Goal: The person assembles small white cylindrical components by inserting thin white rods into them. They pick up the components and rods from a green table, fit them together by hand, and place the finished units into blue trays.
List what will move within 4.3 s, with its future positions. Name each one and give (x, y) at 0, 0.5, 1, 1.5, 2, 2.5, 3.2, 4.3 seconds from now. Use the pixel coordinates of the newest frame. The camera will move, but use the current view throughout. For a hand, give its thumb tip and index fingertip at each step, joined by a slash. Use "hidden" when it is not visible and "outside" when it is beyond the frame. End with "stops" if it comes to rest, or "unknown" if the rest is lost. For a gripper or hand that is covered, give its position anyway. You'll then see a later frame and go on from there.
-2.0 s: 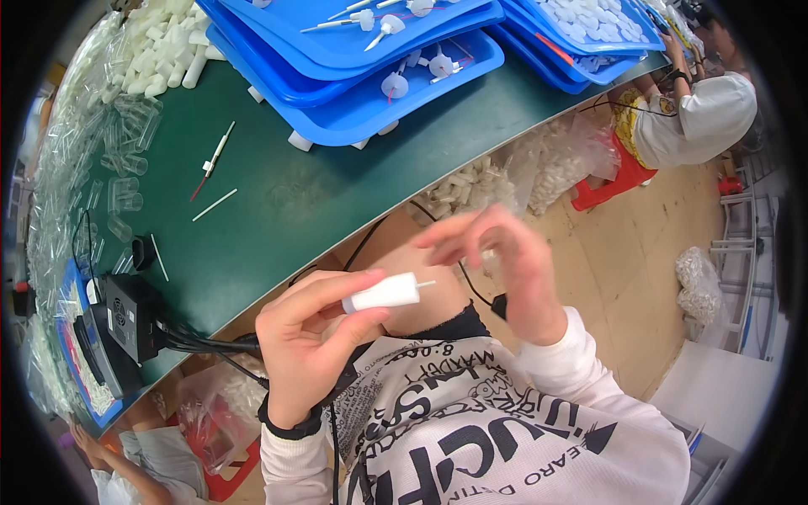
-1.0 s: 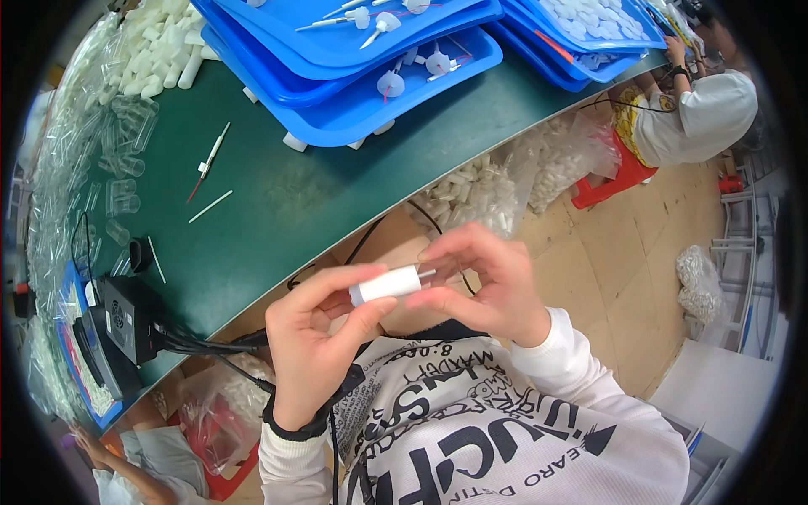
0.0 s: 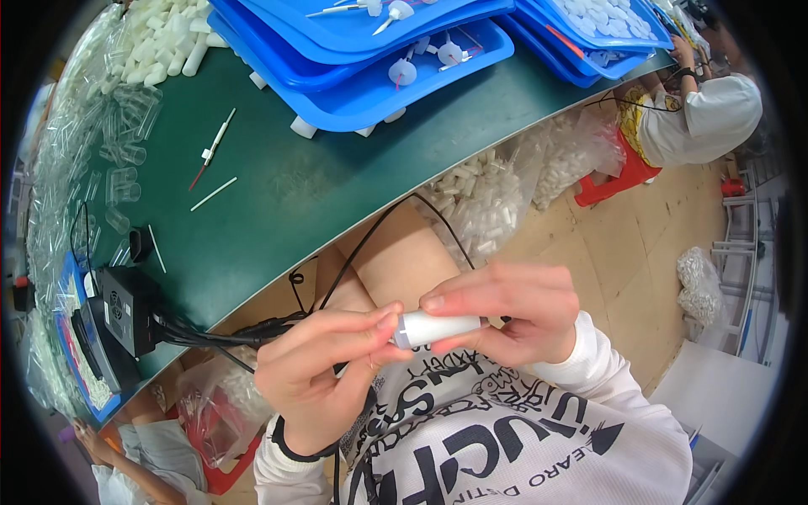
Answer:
white foam cylinder with cap and rod: (436, 328) (429, 323) (435, 325) (429, 309) (420, 320) (421, 305) (380, 266) (380, 267)
clear plastic tube: (443, 327) (438, 321) (442, 324) (438, 308) (426, 318) (427, 304) (384, 269) (384, 269)
left hand: (400, 343)/(394, 319) (382, 340)/(370, 318) (389, 329)/(393, 324) (404, 359)/(376, 293) (381, 331)/(388, 318) (395, 327)/(392, 305) (365, 273)/(365, 257) (361, 277)/(385, 251)
right hand: (439, 335)/(438, 302) (425, 343)/(420, 296) (434, 337)/(425, 303) (439, 313)/(437, 313) (453, 327)/(436, 317) (455, 307)/(438, 303) (387, 290)/(397, 281) (382, 287)/(405, 258)

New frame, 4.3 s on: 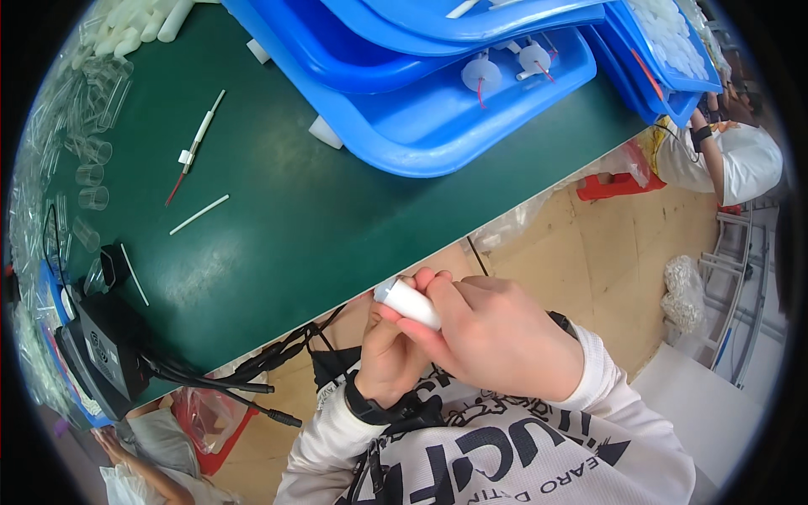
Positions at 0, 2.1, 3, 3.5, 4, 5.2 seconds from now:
white foam cylinder with cap and rod: (409, 303) (387, 294) (461, 332) hidden hidden hidden
clear plastic tube: (413, 306) (390, 297) (455, 333) hidden hidden hidden
left hand: (387, 314)/(413, 281) (366, 292)/(397, 289) (442, 344)/(425, 332) outside/(260, 461) (132, 115)/(116, 115) (327, 435)/(267, 456)
right hand: (411, 328)/(438, 294) (401, 307)/(386, 349) (469, 358)/(480, 312) (496, 161)/(496, 155) (508, 199)/(516, 187) outside

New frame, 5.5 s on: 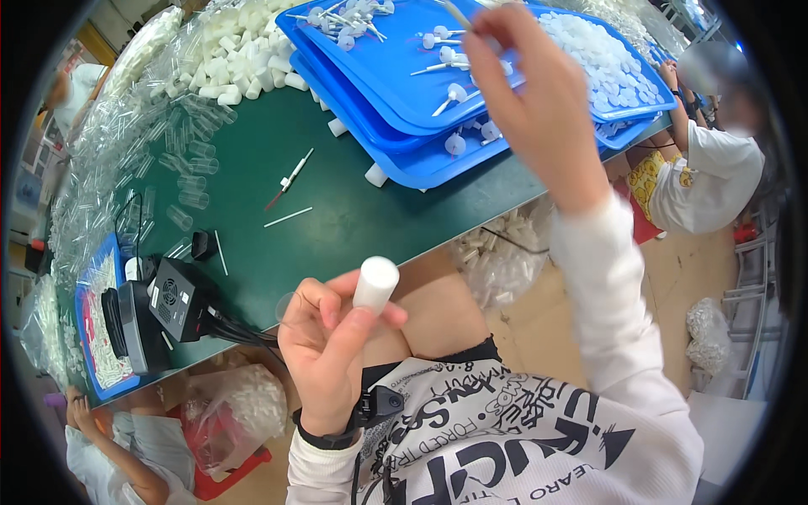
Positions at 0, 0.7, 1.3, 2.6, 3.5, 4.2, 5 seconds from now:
white foam cylinder: (374, 287) (408, 306) (426, 314) (420, 319) (462, 302) (460, 312) (439, 335)
round cap with thin white rod: (460, 18) (475, 284) (487, 290) (449, 311) (501, 290) (490, 303) (457, 328)
clear plastic tube: (293, 311) (325, 336) (341, 361) (343, 344) (415, 325) (430, 325) (433, 339)
left hand: (362, 312)/(330, 324) (394, 323)/(359, 334) (416, 332)/(371, 340) (412, 333)/(372, 340) (441, 329)/(431, 303) (438, 336)/(429, 316) (444, 348)/(436, 322)
right hand: (475, 55)/(474, 43) (497, 282)/(494, 270) (502, 308)/(509, 280) (466, 339)/(466, 315) (475, 312)/(469, 295) (474, 319)/(469, 303) (467, 339)/(457, 311)

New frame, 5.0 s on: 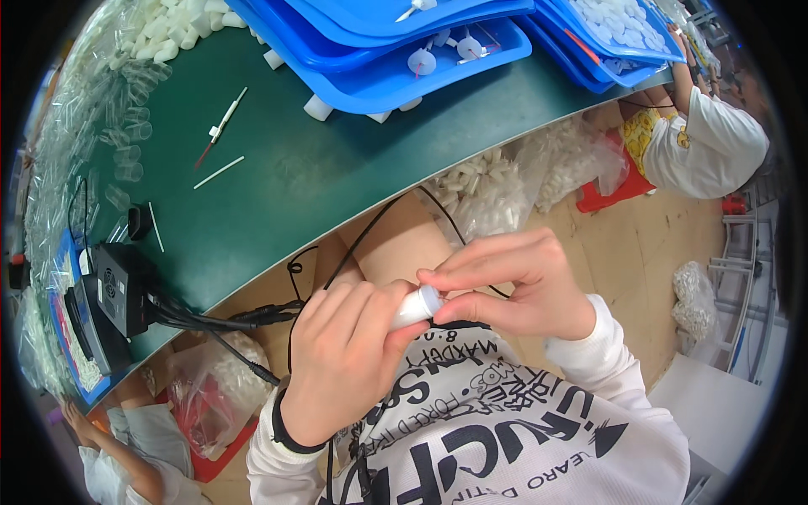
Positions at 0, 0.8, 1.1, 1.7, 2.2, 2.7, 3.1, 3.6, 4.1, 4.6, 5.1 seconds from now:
white foam cylinder: (407, 309) (413, 320) (379, 276) (367, 263) (385, 266) (378, 273) (376, 267) (399, 283) (386, 273) (369, 252) (363, 257)
round cap with thin white rod: (429, 300) (430, 312) (382, 261) (355, 244) (368, 253) (368, 260) (364, 256) (379, 279) (364, 264) (359, 240) (366, 234)
clear plastic tube: (400, 313) (409, 322) (377, 279) (368, 267) (387, 267) (380, 275) (378, 269) (401, 284) (388, 275) (370, 256) (363, 261)
left hand: (415, 323)/(402, 292) (407, 328)/(398, 293) (390, 283)/(401, 278) (345, 255)/(382, 254) (356, 253)/(413, 247) (354, 260)/(398, 256) (353, 255)/(393, 249) (374, 279)/(406, 263) (360, 268)/(416, 237) (368, 252)/(383, 232) (379, 257)/(363, 247)
right hand: (442, 314)/(429, 279) (437, 327)/(431, 293) (422, 238)/(416, 220) (366, 284)/(361, 271) (380, 290)/(390, 248) (369, 289)/(377, 273) (372, 281)/(374, 287) (385, 293)/(411, 268) (379, 285)/(410, 261) (381, 269)/(375, 277) (383, 283)/(365, 296)

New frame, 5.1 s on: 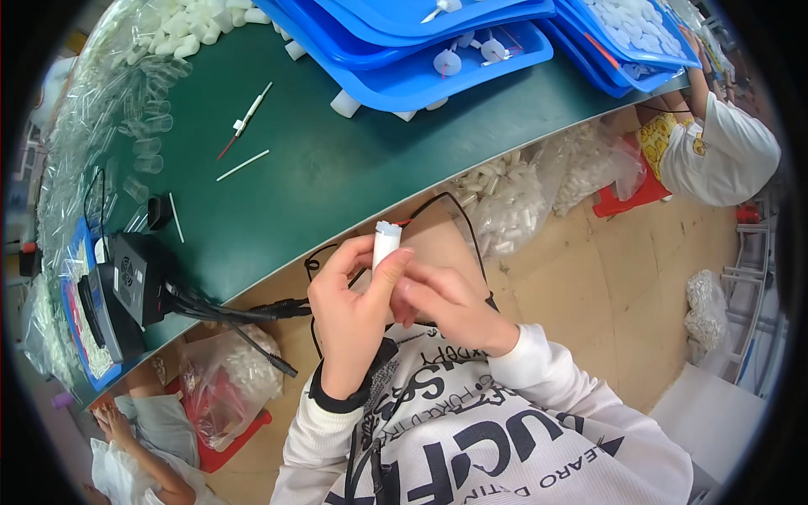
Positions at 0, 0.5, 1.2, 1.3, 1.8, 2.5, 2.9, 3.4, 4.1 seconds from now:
white foam cylinder: (385, 252) (406, 258) (402, 261) (403, 262) (396, 264) (440, 261) (475, 252) hidden hidden
round cap with thin white rod: (389, 230) (400, 236) (392, 242) (394, 245) (392, 249) (466, 243) (495, 236) hidden hidden
clear plastic tube: (385, 256) (407, 262) (403, 264) (405, 265) (396, 267) (434, 265) (470, 255) hidden hidden
left hand: (401, 253)/(386, 243) (390, 253)/(406, 240) (378, 251)/(417, 245) (380, 252)/(419, 247) (383, 257)/(408, 249) (430, 290)/(407, 263) (426, 334)/(427, 299) (130, 165)/(135, 147) outside
right hand: (404, 279)/(386, 291) (402, 288)/(405, 281) (407, 272)/(387, 291) (404, 271)/(386, 290) (403, 269)/(392, 314) (466, 255)/(457, 233) (493, 240)/(485, 224) (482, 178)/(492, 153) (504, 214)/(505, 198)

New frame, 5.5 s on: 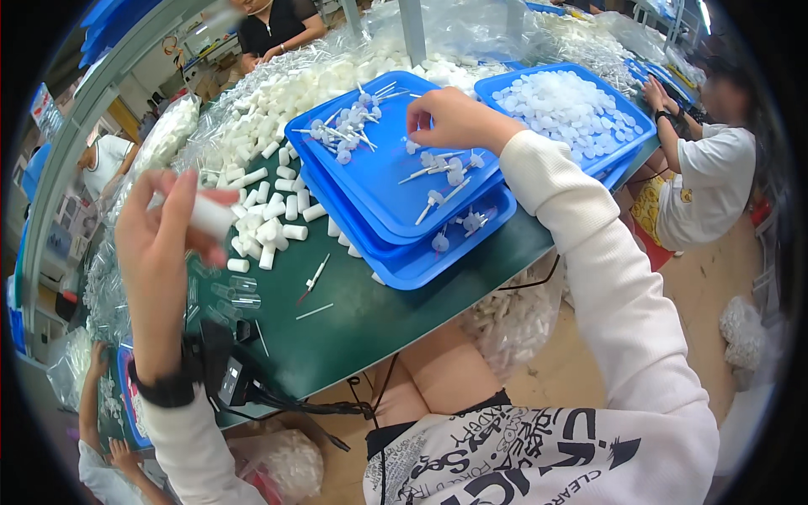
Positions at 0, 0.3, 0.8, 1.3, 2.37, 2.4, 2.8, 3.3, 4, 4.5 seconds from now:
white foam cylinder: (206, 216) (312, 366) (357, 357) (382, 356) (415, 377) (414, 375) (419, 367) (436, 363) (440, 375) (428, 391)
round cap with thin white rod: hidden hidden hidden (463, 332) (441, 370) (440, 369) (446, 360) (470, 353) (461, 365) (444, 381)
clear plastic tube: hidden hidden (295, 364) (310, 374) (362, 403) (362, 401) (377, 393) (404, 376) (430, 378) (426, 393)
left hand: (188, 170)/(187, 194) (296, 354)/(274, 346) (355, 370)/(321, 360) (390, 371)/(343, 368) (415, 386)/(377, 395) (414, 384)/(377, 393) (422, 375)/(388, 379) (426, 384)/(417, 358) (437, 387)/(430, 363) (438, 395)/(428, 377)
right hand: (422, 138)/(412, 132) (422, 174)/(415, 168) (400, 259)/(379, 252) (438, 346)/(416, 336) (443, 385)/(444, 363) (443, 384)/(443, 360) (440, 374)/(432, 345) (455, 367)/(453, 353) (456, 378)/(449, 362) (454, 386)/(444, 368)

